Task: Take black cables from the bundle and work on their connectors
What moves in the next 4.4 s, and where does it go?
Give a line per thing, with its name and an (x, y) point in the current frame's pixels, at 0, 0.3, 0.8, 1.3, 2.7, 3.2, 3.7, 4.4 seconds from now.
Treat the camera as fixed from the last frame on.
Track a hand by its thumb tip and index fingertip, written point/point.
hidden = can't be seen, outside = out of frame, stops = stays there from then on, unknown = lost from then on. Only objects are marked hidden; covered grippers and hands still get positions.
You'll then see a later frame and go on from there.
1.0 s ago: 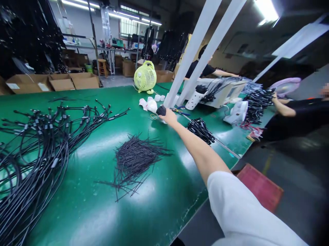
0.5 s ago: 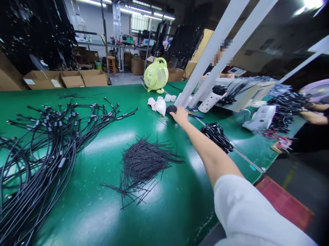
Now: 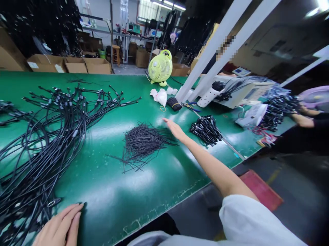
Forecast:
black cable with connectors: hidden hidden (77, 130) (58, 128) outside (33, 96) outside (66, 226)
left hand: (79, 218)/(81, 204) (81, 217)/(83, 205) (77, 212)/(82, 202) (42, 240)/(36, 224) unknown
right hand: (165, 123)/(159, 122) (152, 114)/(148, 114) (81, 121)/(76, 122) (58, 120)/(58, 121) (14, 176)/(66, 149) unknown

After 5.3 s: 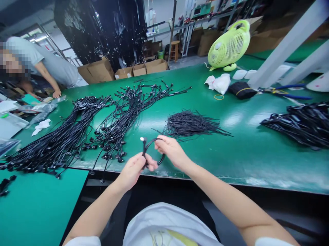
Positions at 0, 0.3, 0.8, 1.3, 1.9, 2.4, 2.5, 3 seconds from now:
black cable with connectors: (153, 152) (152, 164) (158, 168) (164, 179) (168, 174) (170, 168) (173, 166) (160, 146)
left hand: (144, 155)/(149, 162) (159, 166)/(161, 165) (165, 177)/(167, 182) (163, 168)/(170, 180) (169, 166)/(169, 177) (171, 169)/(167, 176) (170, 165)/(167, 173) (162, 146)/(163, 153)
right hand: (152, 141)/(155, 148) (150, 146)/(145, 152) (165, 141)/(152, 151) (164, 146)/(161, 153) (173, 147)/(168, 155) (174, 170)/(176, 172) (178, 158)/(181, 160) (209, 116)/(206, 118)

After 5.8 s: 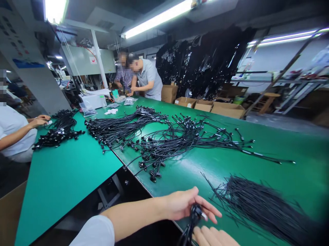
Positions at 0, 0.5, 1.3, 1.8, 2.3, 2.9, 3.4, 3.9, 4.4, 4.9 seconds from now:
black cable with connectors: (192, 222) (207, 216) (258, 239) hidden hidden hidden hidden hidden hidden hidden
black cable with connectors: hidden hidden hidden hidden hidden (163, 142) (170, 121) (186, 176) (201, 204) (189, 169)
black twist tie: (209, 210) (209, 215) (256, 239) hidden hidden hidden hidden hidden hidden hidden
left hand: (197, 184)/(217, 219) (197, 191)/(215, 224) (252, 239)/(251, 240) (236, 240)/(232, 237) (161, 154)/(163, 150) (154, 142)/(156, 143) (127, 140)/(126, 143) (148, 150)/(147, 154) (198, 212)/(207, 215) (172, 161)/(179, 158)

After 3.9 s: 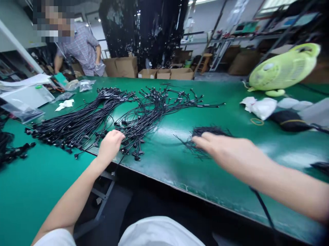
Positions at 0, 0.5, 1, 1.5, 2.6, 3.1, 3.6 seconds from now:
black cable with connectors: (164, 144) (182, 164) (166, 139) (172, 147) (188, 169) (187, 164) (187, 168)
left hand: (123, 137)/(124, 140) (181, 172)/(187, 169) (149, 139)/(154, 132) (151, 142)/(160, 143) (195, 176)/(191, 177) (173, 151)/(179, 163) (173, 157)/(182, 171)

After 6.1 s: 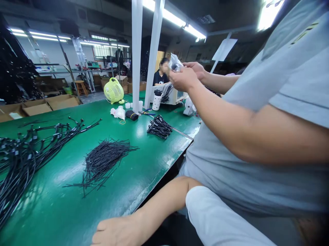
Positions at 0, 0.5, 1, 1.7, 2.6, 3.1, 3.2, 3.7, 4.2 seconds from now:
black cable with connectors: hidden hidden hidden (87, 224) (85, 215) (89, 214) (93, 211) (63, 224) outside
black twist tie: hidden hidden hidden hidden (85, 222) (76, 221) (75, 221) (66, 220) outside
right hand: outside outside outside (110, 142)/(111, 142) (94, 224)/(96, 226) outside/(89, 237) (89, 245)/(95, 235) (72, 227)/(77, 224) outside

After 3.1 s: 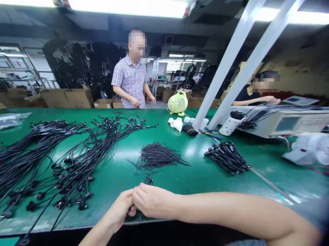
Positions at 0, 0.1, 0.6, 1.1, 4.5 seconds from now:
black cable with connectors: (144, 187) (146, 187) (131, 179) (128, 207) (225, 146)
black twist tie: (135, 185) (135, 184) (131, 179) (129, 207) hidden
left hand: (143, 197)/(138, 202) (145, 198)/(140, 204) (136, 182)/(136, 180) unknown
right hand: (138, 206)/(140, 202) (139, 208)/(143, 204) (133, 186)/(135, 187) (135, 209)/(138, 209) (219, 150)/(223, 147)

